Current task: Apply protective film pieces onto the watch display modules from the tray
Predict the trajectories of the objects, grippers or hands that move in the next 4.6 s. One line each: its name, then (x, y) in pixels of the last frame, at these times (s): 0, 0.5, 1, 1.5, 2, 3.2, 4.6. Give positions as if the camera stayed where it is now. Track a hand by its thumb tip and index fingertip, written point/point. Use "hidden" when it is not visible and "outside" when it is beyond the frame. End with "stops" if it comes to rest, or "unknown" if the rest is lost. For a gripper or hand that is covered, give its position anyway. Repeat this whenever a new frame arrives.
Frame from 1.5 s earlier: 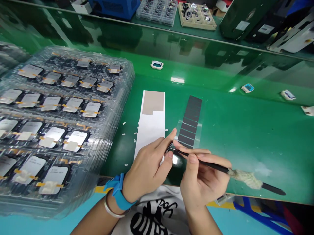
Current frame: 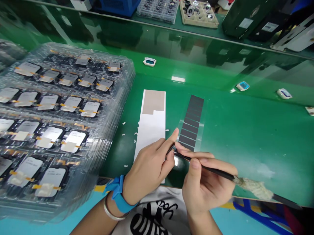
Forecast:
black tweezers with wrapped handle: (233, 178) (231, 177) (212, 169) (203, 169) (205, 168) (230, 159) (242, 173)
watch display module: (171, 149) (171, 148) (37, 142) (94, 62) stops
watch display module: (82, 60) (82, 60) (82, 60) (81, 59) (81, 57) (190, 175) (173, 150)
left hand: (172, 151)/(181, 130) (170, 149)/(180, 131) outside/(22, 99) (96, 56)/(97, 57) (92, 60)/(91, 53) (185, 176)/(189, 177) (177, 151)/(187, 141)
right hand: (193, 159)/(204, 164) (189, 157)/(199, 161) (178, 164)/(187, 167) (173, 163)/(176, 166) (173, 163)/(176, 164) (205, 156)/(209, 156) (201, 157)/(212, 162)

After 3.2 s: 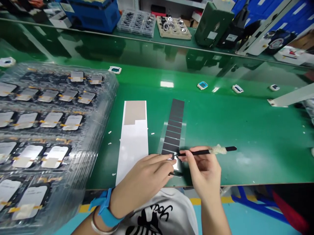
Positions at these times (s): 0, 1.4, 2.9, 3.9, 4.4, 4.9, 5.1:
black tweezers with wrapped handle: (206, 152) (208, 161) (205, 163) (207, 166) stops
watch display module: (176, 173) (159, 151) (161, 151) stops
left hand: (171, 174)/(174, 174) (161, 151)/(170, 141) (161, 154)/(167, 132) stops
right hand: (186, 152)/(190, 152) (178, 153)/(185, 156) (179, 154)/(187, 156) (178, 156)/(186, 158) stops

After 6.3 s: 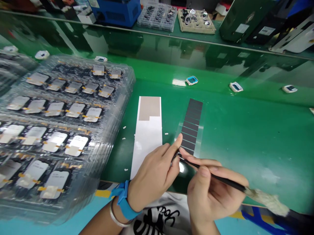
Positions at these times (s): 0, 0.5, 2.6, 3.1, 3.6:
black tweezers with wrapped handle: (243, 189) (215, 182) (155, 152) (107, 155) (280, 160)
watch display module: (176, 155) outside (60, 66) stops
clear plastic tray of silver-backed modules: (58, 125) (58, 125) (76, 122) (33, 132) (168, 133)
left hand: (179, 157)/(186, 134) outside outside unknown
right hand: (201, 166)/(215, 172) (181, 170)/(187, 175) (142, 164)/(132, 164) (75, 168)/(112, 130) (256, 177)/(237, 128)

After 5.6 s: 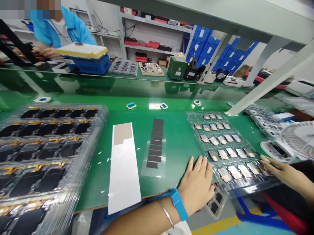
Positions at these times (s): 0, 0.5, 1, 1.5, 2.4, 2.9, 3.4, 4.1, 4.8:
black tweezers with wrapped handle: hidden hidden (163, 175) (158, 162) (139, 164) (137, 165) (139, 154) (114, 192) (117, 163)
watch display module: hidden (31, 227) (38, 221) (33, 224) (127, 159) (126, 162) (101, 160) outside outside
clear plastic tray of silver-backed modules: (228, 149) (182, 132) stops
white backing sheet with beige film pieces: (124, 163) (124, 163) (124, 163) (143, 158) (135, 153) stops
clear sheet with black film strips: (156, 144) (156, 144) (156, 144) (168, 134) (174, 136) stops
left hand: (219, 186)/(212, 164) (223, 189)/(219, 164) (31, 215)/(27, 214) (25, 214)/(27, 219) (126, 153)/(129, 154) (126, 156)/(129, 155) (91, 153)/(96, 152) outside/(7, 217) outside

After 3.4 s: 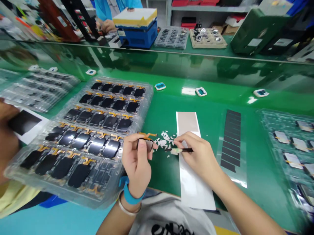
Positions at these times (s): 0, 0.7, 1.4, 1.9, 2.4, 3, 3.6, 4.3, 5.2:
black tweezers with wrapped handle: (183, 150) (154, 178) (162, 154) (177, 142) (193, 135) (194, 145) (191, 146) (226, 130) (249, 141)
watch display module: (145, 143) (99, 195) outside (138, 167) (167, 152) (167, 153) (167, 152) (196, 161) (192, 153)
small beige film piece: hidden hidden hidden hidden hidden hidden hidden (194, 134) (204, 140)
left hand: (142, 139)/(145, 138) (80, 201)/(86, 195) outside (130, 165)/(133, 163) (175, 152)/(173, 152) (169, 151)/(172, 152) (171, 151)/(171, 152) (199, 163)/(203, 158) (195, 155)/(197, 156)
right hand: (179, 143)/(174, 145) (160, 173)/(165, 178) (152, 144)/(150, 157) (175, 134)/(172, 144) (177, 143)/(180, 151) (174, 148)/(175, 156) (175, 148)/(175, 154) (215, 125)/(210, 131) (227, 139)/(236, 139)

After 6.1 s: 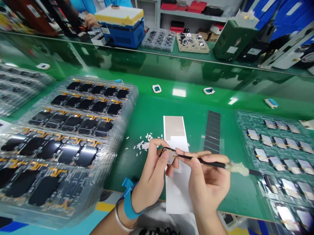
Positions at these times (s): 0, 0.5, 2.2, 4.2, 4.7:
black tweezers with wrapped handle: (219, 165) (218, 164) (251, 182) hidden hidden
watch display module: (168, 155) (168, 156) (201, 185) (67, 215) (68, 196)
left hand: (166, 148)/(169, 151) (167, 149)/(168, 152) (202, 183)/(205, 180) (44, 231)/(68, 220) (48, 218)/(72, 198)
right hand: (194, 157)/(203, 160) (195, 157)/(204, 160) (224, 177)/(229, 176) unknown

